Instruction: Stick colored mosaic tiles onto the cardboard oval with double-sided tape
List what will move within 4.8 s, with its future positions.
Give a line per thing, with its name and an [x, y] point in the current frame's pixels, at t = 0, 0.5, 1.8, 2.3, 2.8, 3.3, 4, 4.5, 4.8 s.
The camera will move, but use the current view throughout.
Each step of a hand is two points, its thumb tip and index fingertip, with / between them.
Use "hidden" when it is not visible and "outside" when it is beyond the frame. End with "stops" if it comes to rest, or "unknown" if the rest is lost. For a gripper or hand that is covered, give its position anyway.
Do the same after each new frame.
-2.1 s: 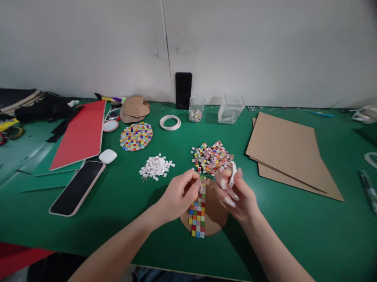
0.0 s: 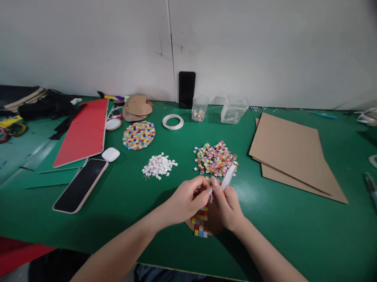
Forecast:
white double-sided tape roll: [229, 176] [228, 176] [228, 175] [228, 175] [227, 177] [226, 177] [222, 177] [218, 179] [218, 180]
small mosaic tile: [210, 183] [211, 183] [213, 178] [213, 176] [211, 175] [210, 177] [202, 178] hidden hidden
left hand: [212, 189]/[209, 198] [211, 189]/[209, 197] [177, 160]/[176, 165] [168, 157]/[161, 161] [169, 153]/[165, 162] [189, 167]/[189, 182] [192, 182]/[186, 195] [189, 220]/[188, 232] [189, 220]/[189, 229]
right hand: [212, 182]/[212, 196] [213, 180]/[214, 197] [218, 173]/[212, 193] [215, 174]/[215, 191] [212, 178]/[215, 193] [217, 173]/[209, 185] [206, 178]/[201, 189] [201, 180]/[198, 190] [200, 181]/[198, 190]

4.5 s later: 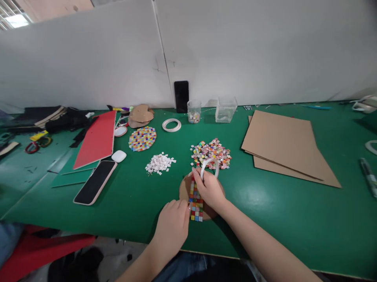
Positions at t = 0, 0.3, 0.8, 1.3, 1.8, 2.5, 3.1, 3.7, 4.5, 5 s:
white double-sided tape roll: [210, 169] [210, 170] [210, 170] [238, 159] [236, 158] [237, 156] [238, 157] [238, 156] [228, 154] [232, 153]
left hand: [186, 206]/[186, 217] [186, 207]/[187, 216] [185, 210]/[188, 216] [180, 165]/[182, 164] [191, 153]/[194, 147] [201, 150]/[200, 147] [195, 141]/[198, 141] [200, 146]/[203, 144] [212, 146]/[214, 146] [213, 146]/[212, 146]
right hand: [194, 171]/[193, 180] [194, 171]/[193, 180] [194, 172]/[192, 179] [218, 157]/[214, 156] [216, 155]/[215, 153] [218, 153]/[218, 152] [220, 153]/[219, 151] [219, 153]/[218, 152] [214, 151]/[210, 159] [220, 148]/[215, 163]

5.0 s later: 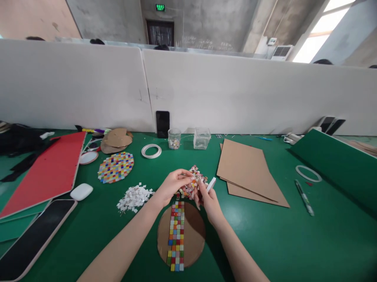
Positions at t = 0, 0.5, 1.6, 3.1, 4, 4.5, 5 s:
white double-sided tape roll: [210, 186] [212, 185] [208, 187] [211, 186] [211, 185] [226, 184] [221, 185]
left hand: [193, 179]/[192, 177] [180, 166]/[177, 165] [194, 183]/[193, 191] [196, 181]/[190, 193] [197, 182]/[191, 193] [182, 173]/[179, 174] [185, 185]/[187, 179]
right hand: [200, 180]/[196, 196] [197, 183]/[195, 179] [194, 185]/[196, 196] [197, 183]/[198, 194] [201, 182]/[198, 194] [205, 179]/[205, 181] [202, 185]/[201, 187]

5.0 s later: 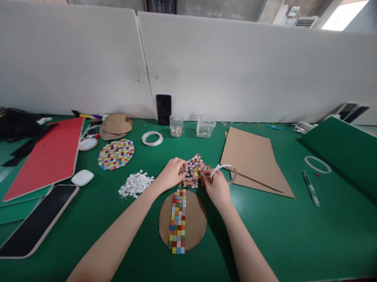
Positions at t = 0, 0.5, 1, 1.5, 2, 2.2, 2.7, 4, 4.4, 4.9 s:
white double-sided tape roll: [224, 174] [223, 174] [222, 174] [221, 175] [218, 174] [214, 174] stops
left hand: [187, 173]/[188, 168] [180, 161]/[184, 162] [184, 175]/[188, 170] [187, 172]/[187, 173] [194, 175]/[193, 176] [196, 181]/[195, 180] [196, 182]/[191, 181] [196, 174]/[190, 187] [197, 171]/[191, 186] [198, 170]/[193, 181]
right hand: [204, 174]/[203, 175] [203, 173]/[202, 174] [201, 175]/[200, 174] [200, 174]/[200, 173] [200, 173]/[197, 179] [196, 175]/[197, 184] [199, 173]/[197, 183] [203, 173]/[196, 188] [200, 174]/[195, 187] [202, 173]/[199, 186]

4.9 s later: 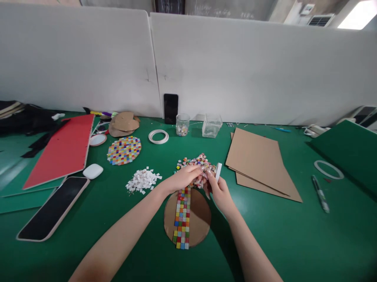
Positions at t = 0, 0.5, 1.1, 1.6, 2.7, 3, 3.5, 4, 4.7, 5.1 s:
white double-sided tape roll: [218, 173] [219, 172] [220, 172] [223, 169] [200, 177] [202, 178] [201, 183] stops
small colored mosaic tile: [204, 171] [205, 173] [204, 169] [186, 174] [185, 176] [189, 177] [187, 179] stops
left hand: [204, 169]/[199, 179] [206, 166]/[199, 176] [205, 169]/[203, 178] [185, 166]/[185, 187] [181, 179]/[183, 186] [186, 181]/[187, 187] [182, 185]/[184, 194] [181, 182]/[184, 193] [182, 184]/[183, 194] [181, 181]/[184, 192]
right hand: [208, 172]/[205, 184] [209, 171]/[206, 184] [209, 172]/[208, 184] [199, 172]/[201, 167] [187, 177]/[185, 187] [189, 178]/[185, 187] [187, 183]/[183, 191] [188, 182]/[184, 191] [185, 185]/[183, 195] [187, 183]/[182, 192]

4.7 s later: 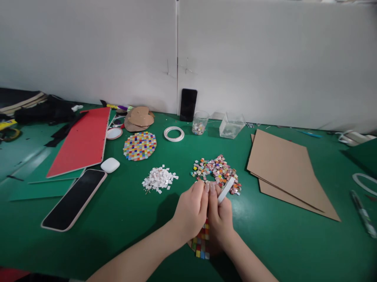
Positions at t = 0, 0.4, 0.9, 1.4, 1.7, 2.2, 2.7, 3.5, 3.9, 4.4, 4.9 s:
white double-sided tape roll: [226, 190] [226, 190] [225, 190] [224, 190] [226, 190] [225, 190] [224, 190] [225, 187] [224, 186] [222, 184] [222, 182]
left hand: [205, 188]/[206, 199] [204, 185]/[207, 197] [206, 187]/[205, 200] [204, 183]/[207, 195] [207, 185]/[207, 198] [207, 184]/[204, 198] [203, 183]/[203, 196] [204, 185]/[202, 197] [205, 181]/[207, 195] [204, 184]/[201, 196] [203, 179]/[205, 191]

